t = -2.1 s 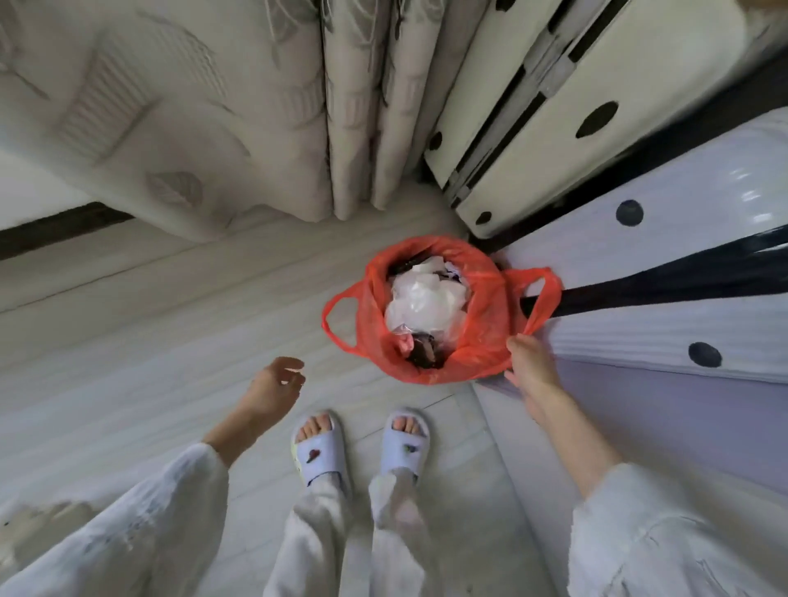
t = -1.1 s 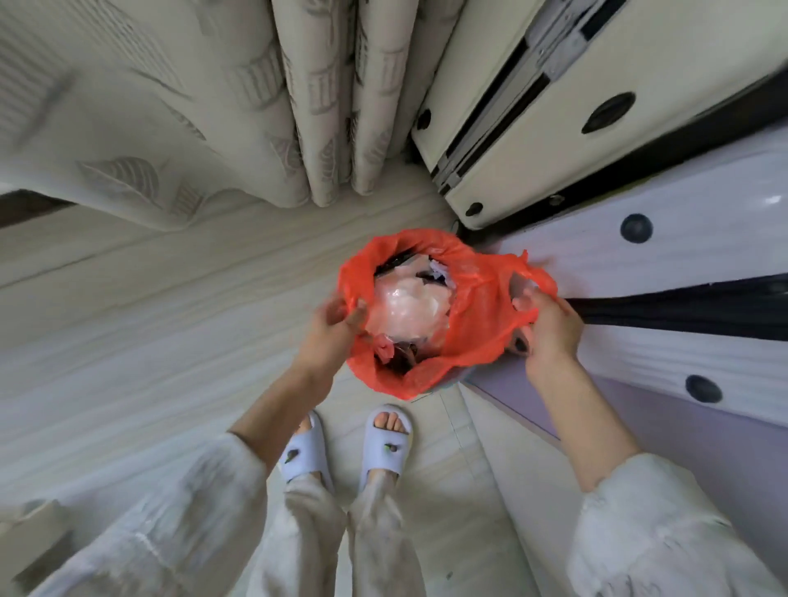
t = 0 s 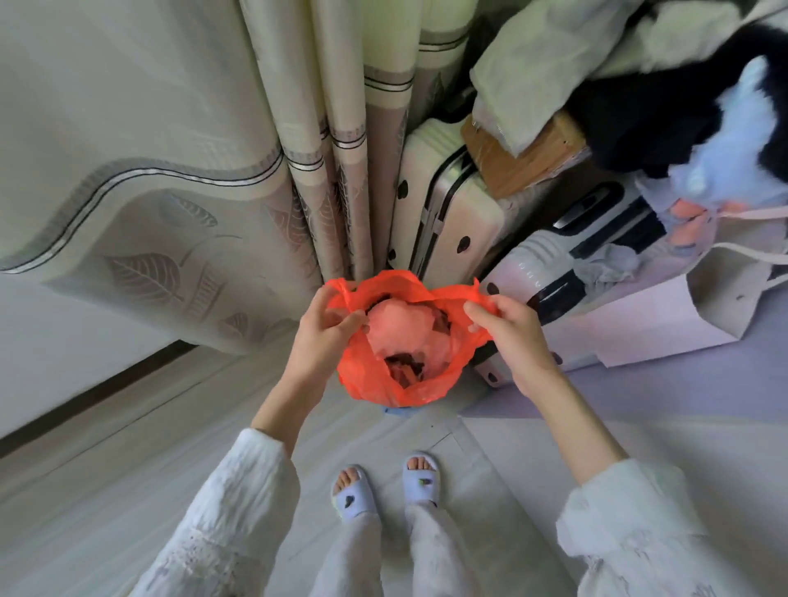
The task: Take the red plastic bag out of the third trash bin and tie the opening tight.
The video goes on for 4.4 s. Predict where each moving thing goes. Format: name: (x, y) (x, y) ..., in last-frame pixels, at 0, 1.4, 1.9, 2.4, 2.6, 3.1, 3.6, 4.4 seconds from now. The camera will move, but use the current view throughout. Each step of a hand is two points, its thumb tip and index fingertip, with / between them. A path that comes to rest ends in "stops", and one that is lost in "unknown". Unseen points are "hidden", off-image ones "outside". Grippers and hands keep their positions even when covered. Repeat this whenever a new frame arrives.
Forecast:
red plastic trash bag: (404, 338) outside (422, 536) (416, 516) (418, 512) stops
left hand: (363, 312)/(364, 289) (396, 592)/(397, 590) (415, 497)/(416, 475) (400, 485)/(394, 472) (401, 481)/(389, 472) (377, 469)/(387, 476) (390, 475)/(389, 467) (398, 476)/(403, 494)
right hand: (466, 301)/(464, 310) (483, 590)/(481, 580) (465, 499)/(470, 483) (450, 483)/(479, 464) (465, 478)/(475, 469) (486, 486)/(468, 498) (471, 481)/(470, 474) (485, 488)/(476, 507)

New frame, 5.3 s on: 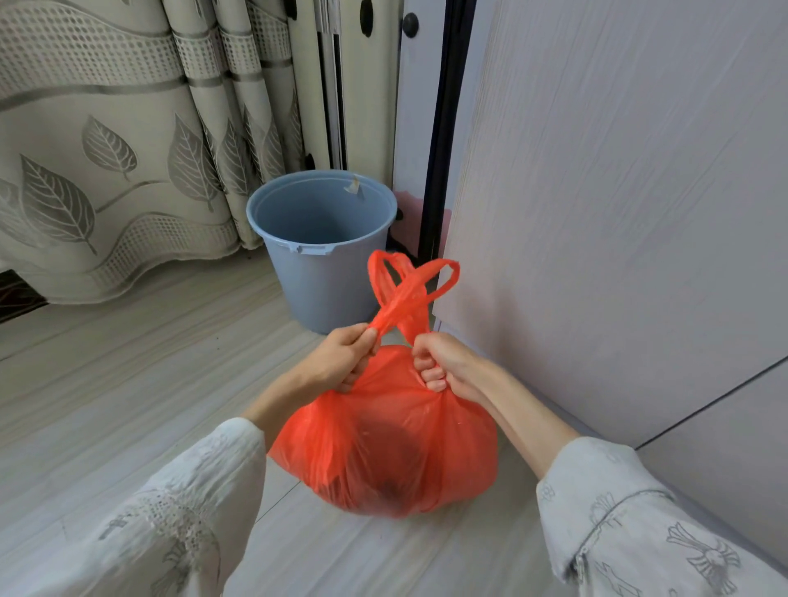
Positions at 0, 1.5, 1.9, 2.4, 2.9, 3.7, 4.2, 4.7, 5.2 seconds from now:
red plastic trash bag: (388, 431) (395, 416) (399, 416) (390, 411) (422, 438) (418, 454) (440, 439) (481, 487) (396, 421)
left hand: (378, 325)/(373, 350) (361, 334)/(362, 302) (340, 283)/(324, 252) (301, 301)/(286, 294) (283, 339)/(268, 330) (366, 348)/(379, 358) (427, 325)/(433, 359) (436, 331)/(439, 363) (402, 316)/(406, 328)
right hand: (414, 353)/(420, 349) (419, 309)/(401, 324) (428, 296)/(399, 316) (494, 309)/(492, 323) (556, 342)/(546, 356) (468, 359)/(466, 375) (493, 340)/(506, 339) (505, 332)/(510, 344) (435, 346)/(425, 357)

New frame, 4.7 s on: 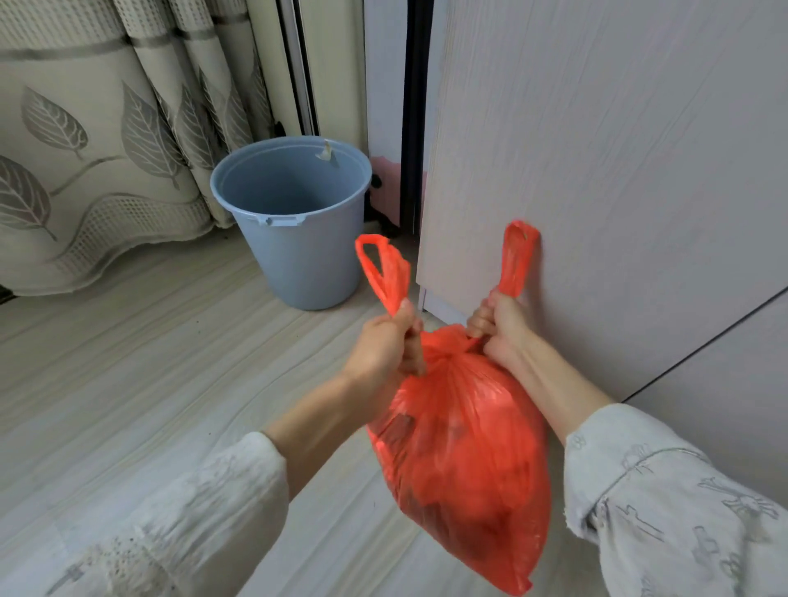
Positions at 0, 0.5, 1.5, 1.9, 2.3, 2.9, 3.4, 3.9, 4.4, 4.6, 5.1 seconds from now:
red plastic trash bag: (465, 449) (377, 391) (384, 427) (391, 429) (393, 451) (383, 452) (388, 425) (377, 448) (384, 415) (383, 414) (417, 402)
left hand: (411, 296)/(414, 328) (375, 282)/(380, 295) (381, 333)/(375, 367) (426, 342)/(408, 389) (401, 370)/(400, 367) (381, 370)/(383, 372) (383, 365)/(377, 377) (376, 370)/(370, 378) (367, 367)/(372, 353) (364, 367)/(369, 377) (403, 356)/(391, 368)
right hand: (487, 294)/(492, 305) (415, 312)/(405, 324) (401, 334)/(398, 357) (405, 337)/(402, 353) (401, 332)/(403, 359) (387, 382)/(392, 382) (391, 357)/(388, 357) (383, 363)/(371, 350) (388, 374)/(378, 355) (390, 340)/(383, 347) (448, 299)/(451, 310)

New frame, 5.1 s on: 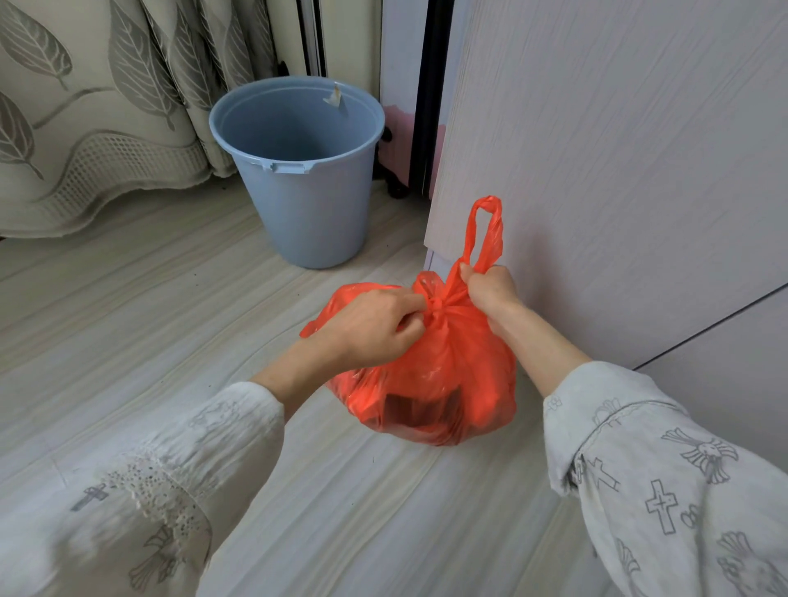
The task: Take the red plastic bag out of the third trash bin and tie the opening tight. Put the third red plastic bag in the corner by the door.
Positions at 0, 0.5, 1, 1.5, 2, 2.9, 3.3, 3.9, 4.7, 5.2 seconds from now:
left hand: (417, 315)/(403, 326) (372, 303)/(360, 318) unknown
right hand: (461, 261)/(463, 274) (453, 242)/(453, 255) unknown

